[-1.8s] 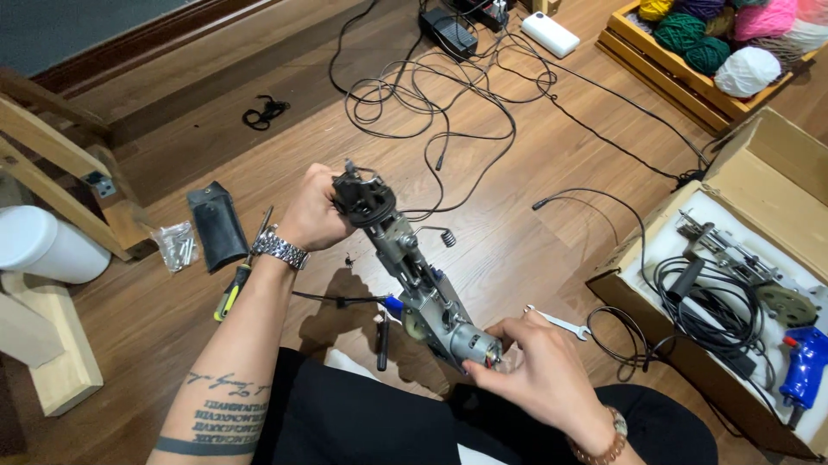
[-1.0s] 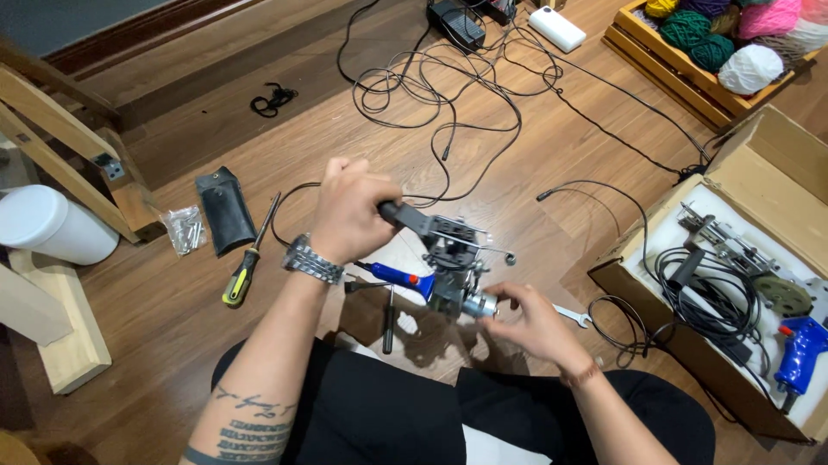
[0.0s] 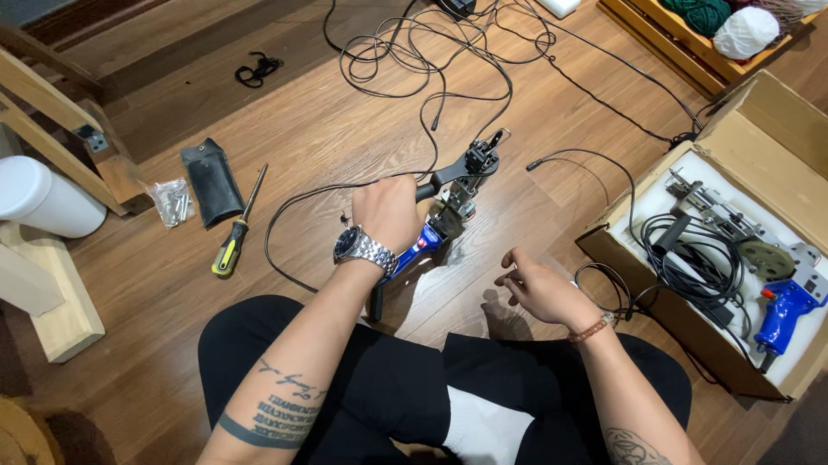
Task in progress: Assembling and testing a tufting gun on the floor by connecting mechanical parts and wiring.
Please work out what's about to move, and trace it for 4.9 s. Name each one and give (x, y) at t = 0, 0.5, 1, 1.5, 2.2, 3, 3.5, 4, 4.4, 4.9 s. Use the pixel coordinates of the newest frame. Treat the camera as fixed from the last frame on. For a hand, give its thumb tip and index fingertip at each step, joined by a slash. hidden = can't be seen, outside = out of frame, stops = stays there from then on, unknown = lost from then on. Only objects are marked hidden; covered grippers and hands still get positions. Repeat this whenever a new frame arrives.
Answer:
tufting gun with blue grip: (450, 209) (461, 200) (469, 181) (454, 198) (447, 201) (450, 200) (449, 200) (447, 199) stops
small hex key: (505, 274) (497, 223) hidden hidden (483, 187) (471, 188) stops
left hand: (431, 201)/(410, 203) (447, 209)/(426, 212) (463, 205)/(446, 208) (446, 233)/(432, 222) (464, 179)/(479, 152) (464, 177)/(470, 147) stops
right hand: (507, 287)/(502, 274) (490, 232)/(487, 236) (383, 270)/(393, 268) (398, 274)/(399, 282) (485, 199)/(476, 193) (481, 201)/(476, 207) (494, 187)/(500, 206) (485, 192)/(496, 210) (470, 198)/(476, 215) (466, 196)/(466, 196)

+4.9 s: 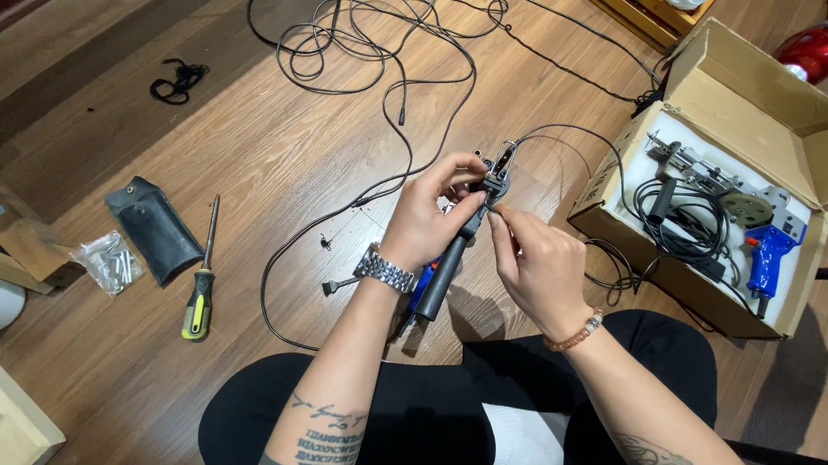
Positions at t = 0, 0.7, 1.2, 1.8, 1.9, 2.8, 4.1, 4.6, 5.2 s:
tufting gun with blue grip: (463, 226) (474, 201) (474, 199) (474, 203) (474, 203) (474, 204) (475, 201) (475, 201) (460, 225)
left hand: (485, 196)/(484, 166) (475, 211)/(482, 237) (476, 213)/(485, 238) (474, 211)/(467, 206) (475, 210)/(467, 196) (475, 205)/(482, 176) (469, 198)/(480, 176) (468, 197)/(483, 173) (474, 203)/(477, 174)
right hand: (493, 217)/(491, 216) (497, 220)/(510, 246) (491, 220)/(495, 242) (497, 214)/(486, 214) (496, 213)/(483, 211) (507, 214)/(495, 214) (496, 211)/(520, 225) (491, 207)/(512, 221) (507, 193)/(496, 218)

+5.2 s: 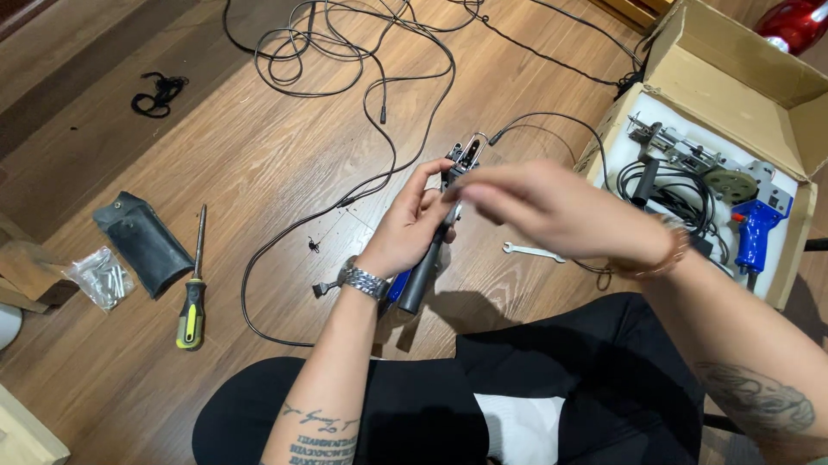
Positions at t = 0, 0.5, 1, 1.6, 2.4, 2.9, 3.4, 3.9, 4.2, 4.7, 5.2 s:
small hex key: hidden hidden (295, 281) (257, 265) (79, 287) (98, 296) hidden hidden hidden hidden hidden
clear plastic bag of small parts: (100, 276) (100, 276) (100, 276) (119, 272) (115, 307) (77, 319) (114, 310) (120, 308) (122, 306) (124, 302) (177, 294)
small black-handled metal tool: (357, 267) (357, 267) (357, 267) (357, 267) (357, 267) (357, 267) (357, 267) (357, 267) (357, 267) (330, 274) (313, 279)
left hand: (449, 198)/(451, 168) (313, 224)/(309, 212) (232, 273)/(225, 265) (126, 272)/(118, 277) (146, 302)/(125, 307) (132, 299)/(116, 300) (130, 292)/(128, 282) (148, 290)/(145, 282) (145, 285)/(141, 275) (85, 298)/(84, 294) (195, 276)/(199, 275)
right hand: (470, 185)/(463, 210) (491, 265)/(484, 265) (299, 292)/(300, 283) (253, 263)/(258, 245) (84, 273)/(75, 265) (104, 301)/(86, 296) (125, 298)/(128, 295) (131, 300)/(129, 297) (143, 294)/(144, 293) (322, 290)/(338, 275) (332, 287)/(338, 272)

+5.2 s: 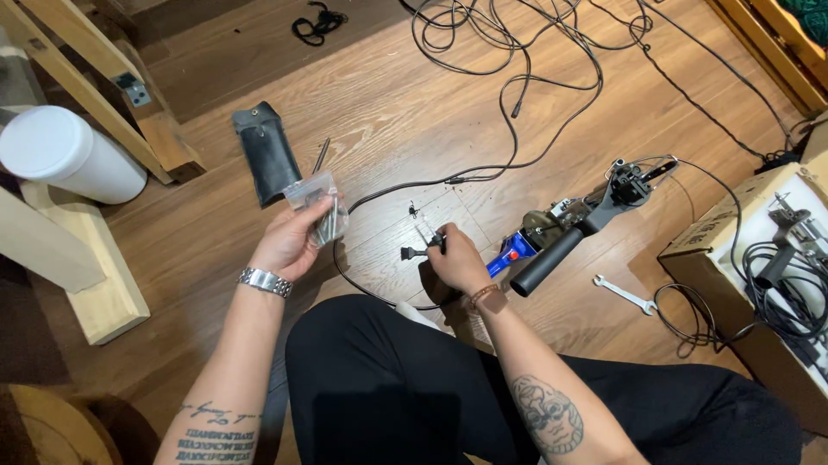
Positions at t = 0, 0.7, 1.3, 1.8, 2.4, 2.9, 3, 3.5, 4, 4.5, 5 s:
clear plastic bag of small parts: (318, 207) (334, 216) (270, 199) (296, 200) (284, 214) (253, 169) (250, 156) (253, 167) (256, 177) (248, 184) (242, 191)
black leather tool pouch: (267, 152) (267, 152) (267, 152) (267, 152) (267, 152) (267, 152) (267, 152) (271, 143) (270, 150) (256, 155) (252, 164)
yellow and black screwdriver: (321, 155) (321, 155) (321, 155) (310, 187) (307, 230) (318, 210) (320, 212) (325, 214) (307, 212) stops
small silver wrench: (625, 293) (625, 293) (568, 297) (478, 262) (355, 213) (334, 163) (334, 161) (335, 167) (292, 116) (271, 104) (262, 112)
small black brush: (414, 253) (501, 274) (567, 291) (459, 274) (362, 181) (338, 156) (338, 156) (333, 145) (297, 66) (281, 87) (263, 96)
small black-handled metal tool: (432, 239) (556, 302) (583, 301) (471, 289) (352, 195) (330, 170) (330, 168) (310, 148) (281, 121) (264, 111) (253, 117)
left hand: (330, 197)/(331, 197) (358, 197)/(350, 199) (297, 198)/(295, 201) (326, 212)/(297, 204) (319, 221)/(306, 217) (288, 160)/(268, 175) (283, 147)/(254, 163) (287, 156)/(259, 149) (278, 185)/(245, 167) (275, 189)/(239, 174) (277, 194)/(235, 184)
right hand: (430, 253)/(437, 241) (552, 311)/(554, 297) (580, 314)/(589, 303) (459, 296)/(468, 299) (342, 183)/(344, 198) (316, 171)/(323, 185) (316, 173)/(324, 186) (324, 155)/(325, 164) (281, 85)/(277, 94) (254, 115)/(259, 120) (245, 125)/(248, 131)

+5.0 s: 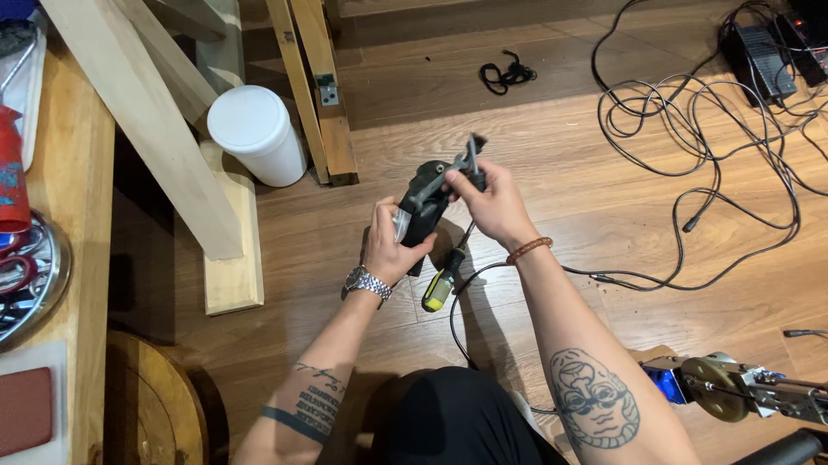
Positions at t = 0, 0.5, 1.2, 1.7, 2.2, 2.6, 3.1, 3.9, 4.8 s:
tufting gun with blue grip: (734, 387) (734, 387) (734, 387) (734, 387) (734, 387) (734, 387) (734, 387) (771, 392) (819, 365)
clear plastic bag of small parts: (401, 225) (400, 229) (380, 229) (382, 242) (388, 257) (424, 318) outside outside (594, 336)
black leather tool pouch: (424, 204) (424, 211) (412, 233) (414, 249) (422, 265) (469, 322) outside outside (629, 346)
yellow and black screwdriver: (450, 267) (450, 267) (449, 271) (445, 280) (483, 204) stops
small black brush: (475, 150) (426, 189) (454, 188) (458, 178) (435, 234) (501, 298) outside outside outside
small black-handled metal tool: (476, 178) (439, 202) (459, 205) (467, 196) (447, 243) (518, 310) (655, 372) (820, 447) outside
left hand: (431, 237)/(399, 217) (432, 245)/(401, 220) (424, 252)/(390, 224) (422, 261)/(406, 248) (436, 246)/(421, 235) (480, 282)/(460, 275) outside/(523, 451) outside (676, 334)/(647, 305)
right hand: (446, 172)/(445, 178) (417, 214)/(422, 218) (426, 208)/(436, 216) (428, 190)/(439, 193) (434, 244)/(442, 239) (473, 310)/(475, 301) outside (744, 428)/(795, 438) outside

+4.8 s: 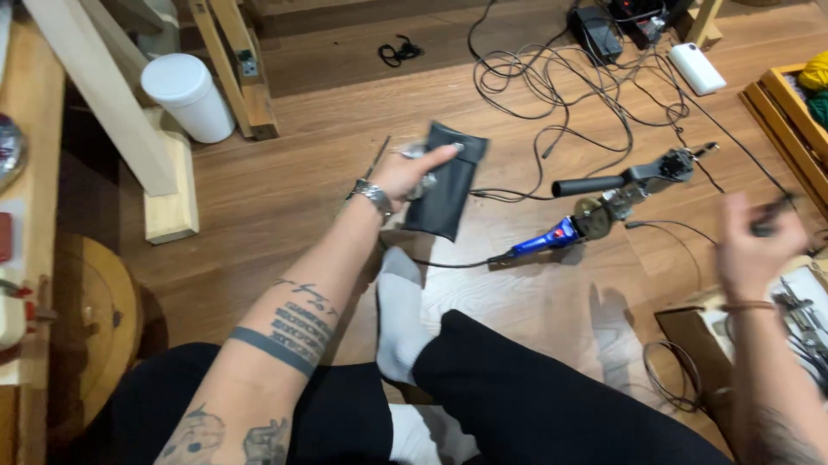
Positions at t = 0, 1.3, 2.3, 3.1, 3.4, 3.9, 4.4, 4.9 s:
clear plastic bag of small parts: (417, 171) outside hidden outside outside outside outside outside
black leather tool pouch: (446, 181) outside hidden outside outside outside outside outside
yellow and black screwdriver: (375, 160) (277, 30) hidden outside stops
small black brush: (774, 211) hidden hidden outside outside outside hidden hidden
small black-handled metal tool: (762, 226) hidden hidden outside outside outside outside outside
left hand: (457, 151)/(452, 149) outside unknown
right hand: (741, 194)/(741, 222) (288, 44)/(296, 29) unknown

